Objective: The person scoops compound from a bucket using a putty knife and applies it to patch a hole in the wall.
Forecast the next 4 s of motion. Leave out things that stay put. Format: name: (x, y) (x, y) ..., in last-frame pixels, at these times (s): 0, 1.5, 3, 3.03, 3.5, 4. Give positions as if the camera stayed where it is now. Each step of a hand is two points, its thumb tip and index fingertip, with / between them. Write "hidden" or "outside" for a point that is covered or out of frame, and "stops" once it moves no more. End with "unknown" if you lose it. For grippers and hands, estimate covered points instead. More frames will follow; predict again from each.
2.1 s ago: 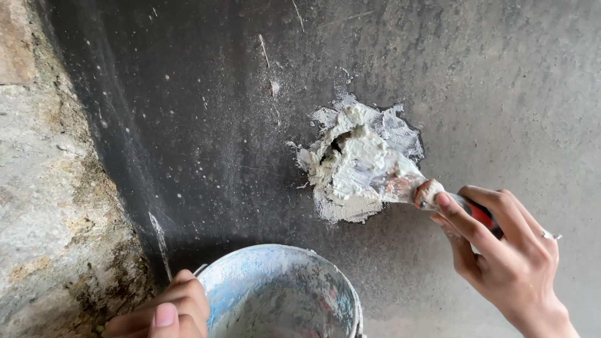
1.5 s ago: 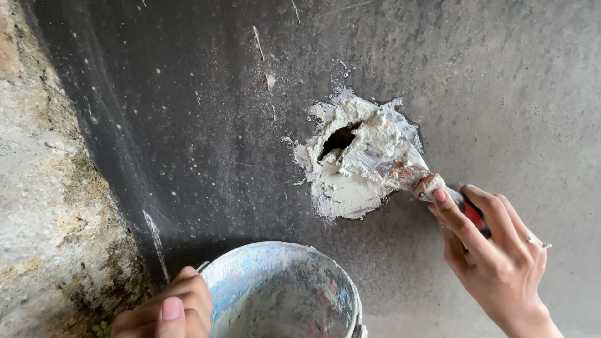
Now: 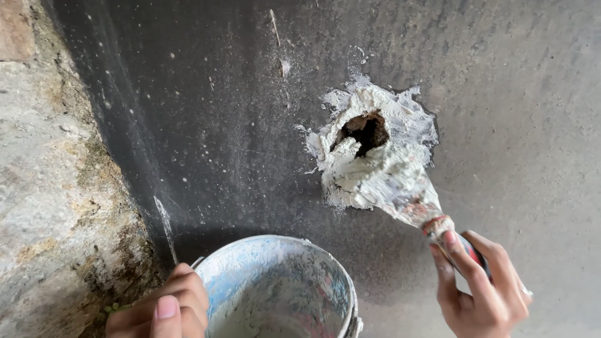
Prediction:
putty knife with red and black handle: (432, 223) (390, 213) (376, 224) (375, 224) (392, 249) (393, 249)
white paint-stained plastic bucket: (276, 293) (264, 288) (279, 299) (279, 298) (279, 295) (278, 300)
left hand: (178, 295)/outside (155, 285)/outside (176, 302)/outside (178, 303)/outside (181, 299)/outside (168, 274)/(151, 311)
right hand: (437, 251)/(450, 238) (405, 247)/(404, 229) (383, 256)/(386, 240) (384, 258)/(387, 241) (395, 282)/(404, 264) (395, 280)/(404, 264)

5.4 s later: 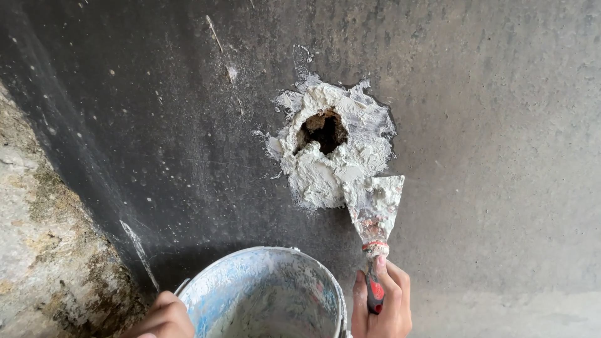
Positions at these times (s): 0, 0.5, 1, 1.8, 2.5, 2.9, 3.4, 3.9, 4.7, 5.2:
putty knife with red and black handle: (375, 242) (391, 202) (449, 202) (407, 181) (428, 173) (402, 181) (365, 191) (394, 198) (346, 122) (370, 149)
white paint-stained plastic bucket: hidden hidden (243, 297) (248, 295) (248, 290) (246, 295) (239, 299) (226, 294) (238, 304) (277, 285)
right hand: (361, 276)/(381, 258) (377, 237)/(397, 222) (436, 244)/(460, 226) (438, 184)/(436, 190) (465, 192)/(457, 185) (429, 202)/(427, 196) (396, 214)/(389, 207) (418, 225)/(404, 213) (405, 152)/(365, 127) (427, 188)/(393, 144)

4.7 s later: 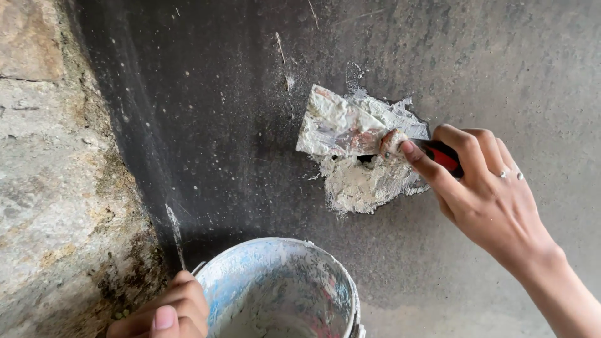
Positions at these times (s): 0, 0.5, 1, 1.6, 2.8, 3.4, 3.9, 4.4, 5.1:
putty knife with red and black handle: (385, 141) (406, 165) (422, 173) (469, 189) (471, 194) (431, 214) (455, 238) (437, 292) outside
white paint-stained plastic bucket: (276, 295) (323, 273) (411, 287) (417, 292) (354, 283) (347, 276) (308, 279) (286, 296) outside
left hand: (192, 324)/outside (224, 255)/(227, 311) (353, 283)/(350, 294) (355, 282)/(352, 293) (277, 273)/(274, 323) (272, 272)/(265, 329) (246, 291)/(226, 327) (254, 311)/(243, 332) outside
right hand: (438, 171)/(404, 146) (458, 205)/(429, 162) (496, 210)/(444, 184) (558, 236)/(519, 214) (540, 241)/(496, 203) (492, 259)/(447, 221) (509, 280)/(471, 249) (453, 312)/(454, 295) outside

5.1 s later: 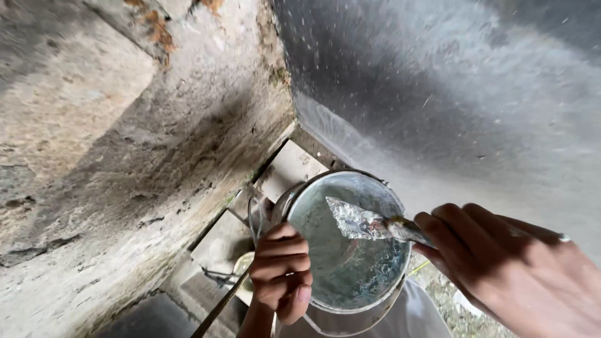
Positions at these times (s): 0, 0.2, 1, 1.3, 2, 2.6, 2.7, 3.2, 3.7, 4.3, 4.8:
putty knife with red and black handle: (387, 227) (362, 223) (355, 208) (343, 209) (352, 208) (342, 215) (343, 221) (347, 210) (339, 240) (340, 215) (322, 228)
white paint-stained plastic bucket: (345, 241) (341, 232) (345, 235) (344, 225) (350, 233) (348, 228) (350, 227) (355, 234) (355, 230) (353, 233) (354, 222)
left hand: (309, 282)/(298, 281) (307, 274)/(299, 273) (310, 265)/(299, 270) (308, 251)/(300, 256) (313, 260)/(298, 261) (307, 247)/(301, 254) (308, 246)/(301, 253) (310, 258)/(300, 260) (308, 242)/(301, 252) (301, 246)/(298, 254) (307, 236)/(305, 249)
right hand: (448, 266)/(448, 230) (427, 266)/(397, 252) (382, 221)/(355, 211) (371, 217)/(356, 212) (378, 230)/(366, 227) (369, 232)/(372, 232) (374, 242)/(359, 230) (378, 230)/(358, 220) (376, 260)/(380, 255) (382, 244)/(355, 228) (344, 249)/(352, 245)

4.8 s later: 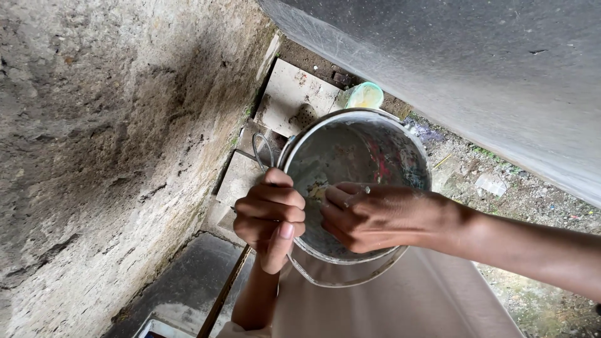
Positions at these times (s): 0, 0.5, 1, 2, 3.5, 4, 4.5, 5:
putty knife with red and black handle: (319, 192) (338, 193) (356, 183) (348, 170) (333, 198) (337, 173) (334, 203) (326, 193)
white paint-stained plastic bucket: (355, 186) (358, 196) (359, 199) (364, 199) (361, 194) (367, 198) (360, 194) (359, 197)
left hand: (292, 225)/(298, 233) (294, 236)/(297, 242) (303, 241)/(301, 246) (299, 236)/(304, 241) (291, 226)/(298, 236) (304, 233)/(304, 244) (298, 229)/(302, 240) (287, 232)/(296, 237)
right hand: (352, 211)/(361, 206) (407, 195)/(355, 204) (371, 199)/(390, 202) (384, 210)/(360, 185) (352, 208)/(363, 211) (363, 190)/(373, 206) (351, 208)/(366, 210) (331, 199)/(346, 205)

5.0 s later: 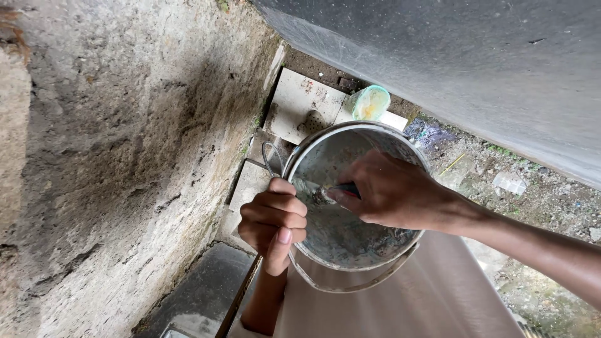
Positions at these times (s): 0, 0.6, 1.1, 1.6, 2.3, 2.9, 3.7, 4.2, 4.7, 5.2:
putty knife with red and black handle: (327, 192) (330, 194) (419, 155) hidden hidden hidden hidden hidden hidden hidden
white paint-stained plastic bucket: (357, 195) (356, 196) (330, 194) hidden hidden hidden hidden hidden hidden hidden
left hand: (288, 232)/(298, 236) (279, 240)/(295, 239) (206, 256)/(252, 259) unknown
right hand: (332, 198)/(347, 204) (353, 208)/(359, 211) (494, 190)/(454, 148) unknown

